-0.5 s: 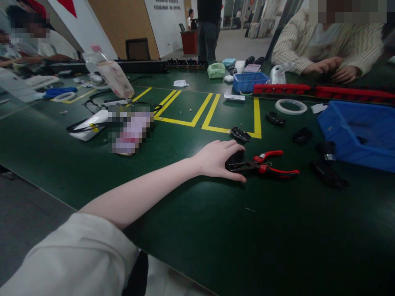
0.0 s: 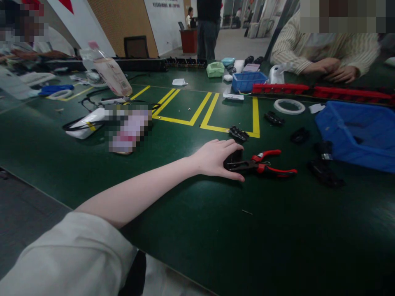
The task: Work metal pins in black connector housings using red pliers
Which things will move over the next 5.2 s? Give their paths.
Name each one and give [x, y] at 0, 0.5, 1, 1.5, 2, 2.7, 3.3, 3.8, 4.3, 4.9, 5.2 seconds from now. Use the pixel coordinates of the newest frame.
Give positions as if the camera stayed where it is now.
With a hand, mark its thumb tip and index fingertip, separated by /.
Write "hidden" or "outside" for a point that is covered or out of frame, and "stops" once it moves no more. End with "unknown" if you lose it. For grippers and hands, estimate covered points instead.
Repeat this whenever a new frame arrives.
red-handled pliers: [257, 166] [257, 166] [257, 166] [257, 166] [257, 166] [256, 161] [260, 163] [266, 160] stops
thin metal pin: [247, 212] [247, 212] [245, 207] [248, 148] [246, 153] stops

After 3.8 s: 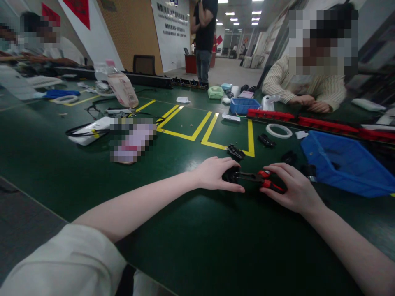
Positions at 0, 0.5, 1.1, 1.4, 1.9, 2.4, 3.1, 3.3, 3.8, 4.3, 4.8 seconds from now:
left hand: [244, 193]/[240, 170] [244, 194]/[240, 170] [240, 194]/[241, 166] [242, 193]/[238, 168] [242, 197]/[235, 175] [242, 197]/[237, 172] [242, 185]/[234, 160] [242, 186]/[233, 160] [240, 187]/[237, 155] [241, 187]/[237, 159] [238, 186]/[239, 158]

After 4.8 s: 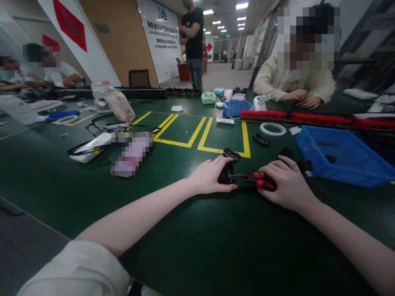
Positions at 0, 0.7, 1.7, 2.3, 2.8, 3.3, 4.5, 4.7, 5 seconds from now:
left hand: [236, 189]/[234, 160] [235, 189]/[231, 168] [235, 187]/[236, 159] [236, 189]/[235, 166] [236, 189]/[236, 165] [236, 190]/[236, 165] [236, 197]/[240, 163] [236, 197]/[240, 165] [236, 197]/[240, 168]

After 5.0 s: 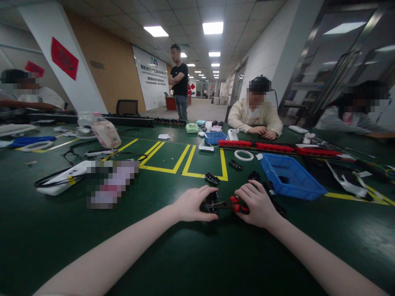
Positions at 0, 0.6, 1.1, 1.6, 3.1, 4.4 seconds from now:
left hand: [217, 219]/[219, 191] [217, 219]/[219, 191] [217, 218]/[218, 187] [218, 221]/[218, 189] [216, 226]/[211, 201] [216, 222]/[215, 196]
right hand: [237, 207]/[234, 197] [231, 213]/[234, 199] [231, 212]/[233, 200] [231, 212]/[233, 199] [229, 220]/[231, 203] [231, 218]/[232, 201]

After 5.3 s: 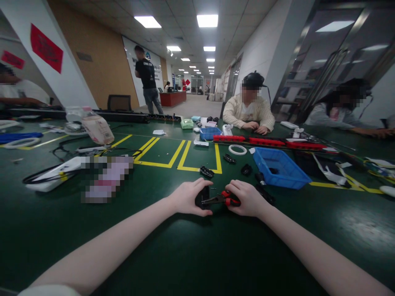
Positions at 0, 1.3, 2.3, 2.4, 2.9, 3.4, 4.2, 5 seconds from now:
left hand: [211, 215]/[212, 185] [211, 217]/[209, 190] stops

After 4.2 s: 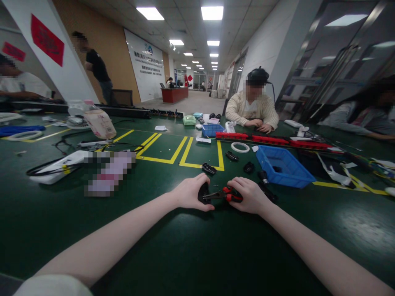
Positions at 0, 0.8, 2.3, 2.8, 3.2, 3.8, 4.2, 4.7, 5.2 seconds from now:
left hand: [213, 209]/[208, 188] [213, 208]/[209, 187] [215, 205]/[211, 184] [215, 205]/[213, 181] [214, 207]/[214, 180] [214, 205]/[214, 179] [213, 209]/[215, 177] [214, 208]/[211, 184] [214, 210]/[210, 187]

